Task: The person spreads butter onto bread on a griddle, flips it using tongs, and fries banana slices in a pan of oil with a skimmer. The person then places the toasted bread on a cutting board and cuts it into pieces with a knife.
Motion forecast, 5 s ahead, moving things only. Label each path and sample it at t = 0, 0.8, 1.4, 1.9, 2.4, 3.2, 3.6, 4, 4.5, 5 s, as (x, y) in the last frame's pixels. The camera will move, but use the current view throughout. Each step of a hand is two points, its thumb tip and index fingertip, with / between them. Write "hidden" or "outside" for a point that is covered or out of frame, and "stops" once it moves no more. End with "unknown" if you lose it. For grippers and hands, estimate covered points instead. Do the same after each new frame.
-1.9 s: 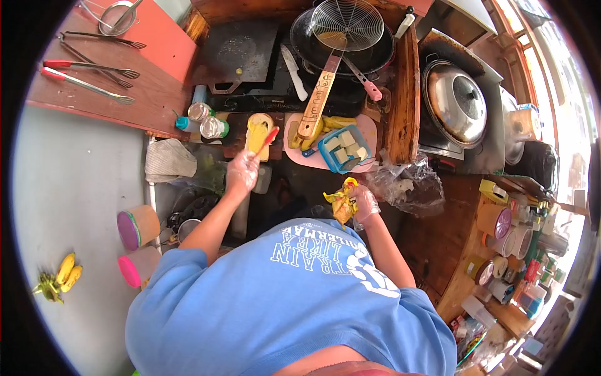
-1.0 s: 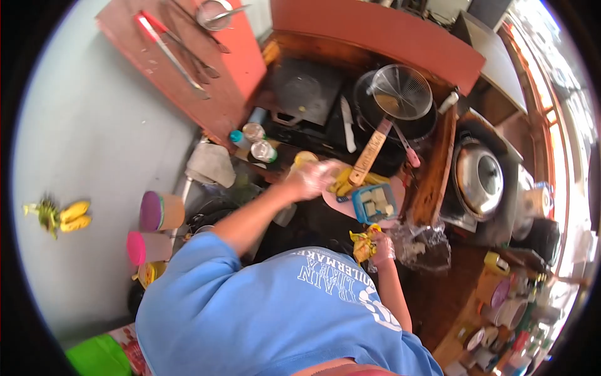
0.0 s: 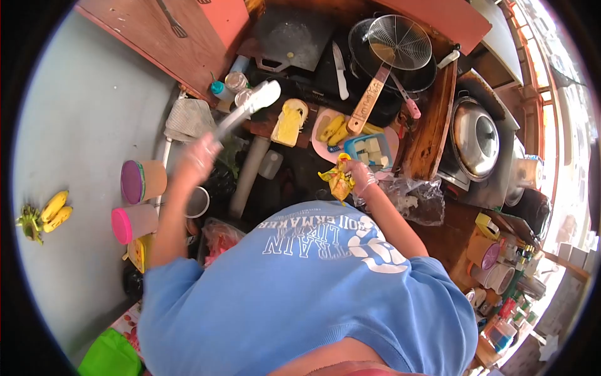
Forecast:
slice of bread: (290, 122) (290, 122) (292, 116) (287, 32) (289, 24) stops
yellow margarine packet: (338, 178) (349, 190) (341, 184) (331, 171) (327, 160) (322, 162) (307, 158) (307, 149) (358, 191) (419, 215)
red-handled metal tongs: (239, 115) (266, 168) (280, 141) (266, 64) (273, 45) (201, 50) outside outside (136, 14) (136, 14)
left hand: (215, 146)/(209, 142) (260, 189)/(263, 192) (277, 164)/(280, 164) (263, 69)/(267, 70) (273, 48)/(274, 50) (174, 64)/(176, 59) outside outside (348, 137)/(349, 133) (409, 129)/(406, 129)
right hand: (343, 167)/(338, 163) (353, 177)/(347, 173) (345, 173)/(341, 170) (339, 160)/(336, 156) (337, 152)/(334, 147) (332, 151)/(329, 145) (315, 145)/(312, 140) (319, 138)/(315, 132) (373, 188)/(369, 177) (434, 217)/(430, 201)

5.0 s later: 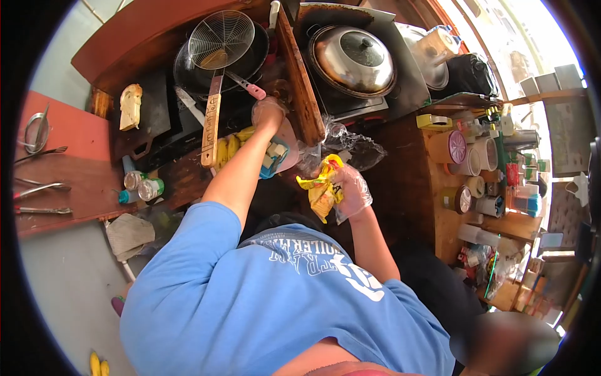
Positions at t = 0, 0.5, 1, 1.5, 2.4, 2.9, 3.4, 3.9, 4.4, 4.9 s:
small red spatula: hidden (200, 200) (115, 116) (119, 143) (95, 117) (99, 116) (105, 116) (120, 100) (124, 123) (118, 113)
yellow margarine packet: (321, 188) (332, 156) (201, 122) (120, 150) (117, 119) (136, 115) (132, 109) (139, 127) (151, 172) (172, 184)
left hand: (276, 107)/(275, 109) (191, 238)/(191, 227) (110, 137)/(111, 138) (115, 163)/(114, 163) (109, 123)/(109, 126) (99, 131)/(110, 143) (105, 127)/(108, 133) (112, 116)/(114, 115) (110, 142)/(112, 135) (109, 133)/(111, 127)
right hand: (337, 178)/(324, 166) (345, 139)/(325, 131) (208, 100)/(196, 91) (123, 132)/(119, 131) (113, 114)/(114, 114) (132, 111)/(138, 109) (123, 104)/(131, 102) (137, 119)/(142, 117) (143, 165)/(152, 163) (164, 176)/(171, 177)

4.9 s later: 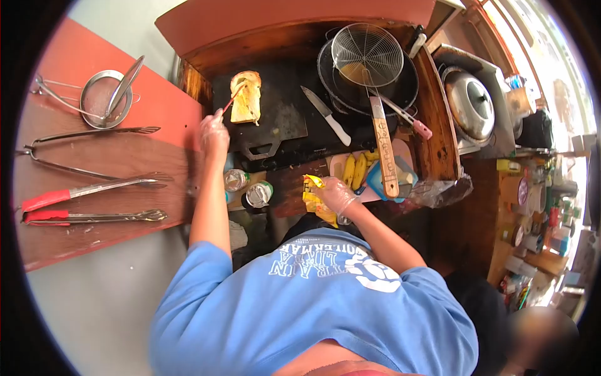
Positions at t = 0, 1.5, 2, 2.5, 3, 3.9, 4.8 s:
small red spatula: (232, 100) (226, 102) (235, 120) (408, 169) (406, 158) (402, 140) hidden
yellow margarine packet: (318, 199) (351, 216) (362, 214) (429, 229) (448, 221) (308, 179) (307, 181)
small metal grater: (403, 191) (403, 191) (403, 191) (403, 191) (403, 191) (403, 191) (408, 208)
left hand: (219, 121)/(222, 114) (218, 124)/(218, 117) (226, 139)/(226, 134) (401, 183)/(400, 190) (415, 148)/(411, 138) (311, 182)/(306, 176) (410, 222)/(412, 216)
right hand: (312, 189)/(315, 190) (352, 206)/(352, 201) (364, 202)/(363, 203) (435, 219)/(430, 222) (454, 215)/(449, 214) (399, 204)/(395, 206) (403, 208)/(402, 205)

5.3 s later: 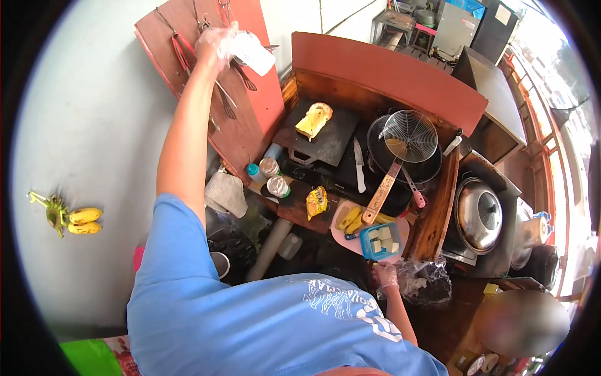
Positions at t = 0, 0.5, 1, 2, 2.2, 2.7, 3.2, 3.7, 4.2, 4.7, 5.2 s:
small metal grater: (252, 54) (246, 63) (232, 68) stops
clear tub of cheese cubes: (381, 241) (381, 241) (381, 241) (385, 245) (384, 248) (385, 248) (387, 250) (385, 249) (388, 252) (283, 223) (211, 182)
blue plastic lid: (367, 243) (367, 243) (367, 243) (367, 249) (384, 246) (387, 246) (390, 249) (388, 247) (389, 249) (279, 222) (203, 176)
left hand: (233, 22)/(236, 34) (230, 34)/(223, 47) (326, 187)/(325, 178) (360, 237)/(356, 233) (387, 228)/(386, 224) (388, 227)/(388, 225) (395, 250)/(404, 239) (379, 260)/(404, 241) (374, 255)/(403, 243) (278, 240)/(276, 202) (207, 182)/(198, 158)
right hand: (373, 265)/(375, 265) (374, 264)/(373, 267) (384, 256)/(380, 262) (390, 264)/(392, 264) (396, 262)/(393, 264) (397, 260)/(391, 264) (394, 260)/(396, 263) (384, 257)/(388, 256) (391, 255)/(393, 256) (315, 239)/(313, 226) (315, 242)/(313, 242)

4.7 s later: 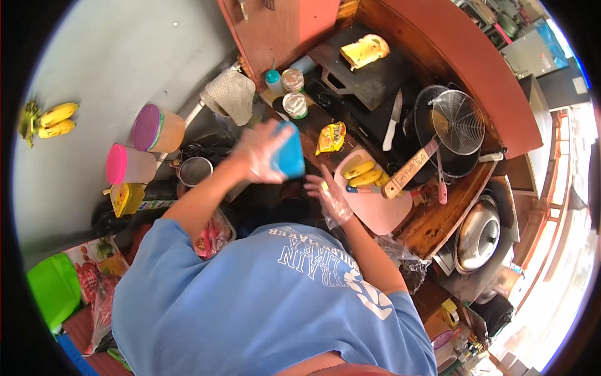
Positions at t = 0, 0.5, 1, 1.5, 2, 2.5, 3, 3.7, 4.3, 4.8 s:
yellow margarine packet: (331, 138) (331, 138) (331, 138) (331, 138) (331, 138) (331, 138) (331, 138) (334, 131) (342, 177) (400, 215)
clear tub of cheese cubes: (288, 153) (218, 79) stops
blue plastic lid: (285, 150) (211, 70) (202, 68) stops
grey dish cloth: (229, 95) (229, 95) (229, 95) (244, 97) (238, 97) (243, 99) (238, 96) stops
left hand: (277, 174)/(290, 127) (213, 78)/(210, 47) (235, 104)/(228, 100) (242, 110)/(234, 118) (232, 106)/(236, 107) (239, 111)/(244, 115) (241, 116)/(240, 121) (239, 125)/(228, 127) (276, 153)/(279, 143) (293, 151)/(302, 141)
right hand: (319, 185)/(321, 167) (316, 185)/(312, 183) (347, 199)/(343, 195) (273, 136)/(275, 141) (251, 119)/(255, 122) (269, 128)/(277, 131) (244, 120)/(259, 112) (318, 134)/(339, 133) (337, 181)/(354, 183) (382, 212)/(397, 225)

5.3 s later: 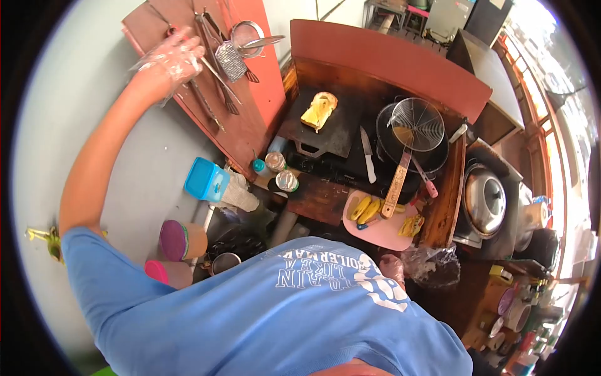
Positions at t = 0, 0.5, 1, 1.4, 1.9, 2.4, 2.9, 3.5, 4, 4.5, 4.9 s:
slice of bread: (319, 111) (319, 111) (319, 111) (321, 110) (325, 113) (329, 113) (329, 113) (337, 114) (339, 115) (342, 120) (340, 120)
red-handled metal tongs: (202, 80) (198, 73) (275, 145) (299, 130) (310, 138) (314, 139) (308, 112) (329, 109) (327, 116) (313, 127) (291, 150)
left hand: (181, 72)/(196, 64) (180, 69)/(184, 67) (271, 159)/(271, 152) (297, 135)/(297, 129) (294, 150)/(298, 139) (297, 148)/(297, 144) (303, 122)/(302, 126) (324, 120)/(324, 123) (320, 128)/(317, 126) (301, 146)/(301, 131) (271, 180)/(269, 165)
right hand: (382, 261)/(384, 257) (386, 257)/(386, 257) (384, 267)/(382, 267) (380, 283)/(379, 283) (373, 287)/(374, 287) (380, 295)/(379, 294) (381, 295)/(381, 295) (377, 306)/(377, 303) (392, 291)/(390, 294) (399, 310)/(398, 307) (401, 300)/(400, 299)

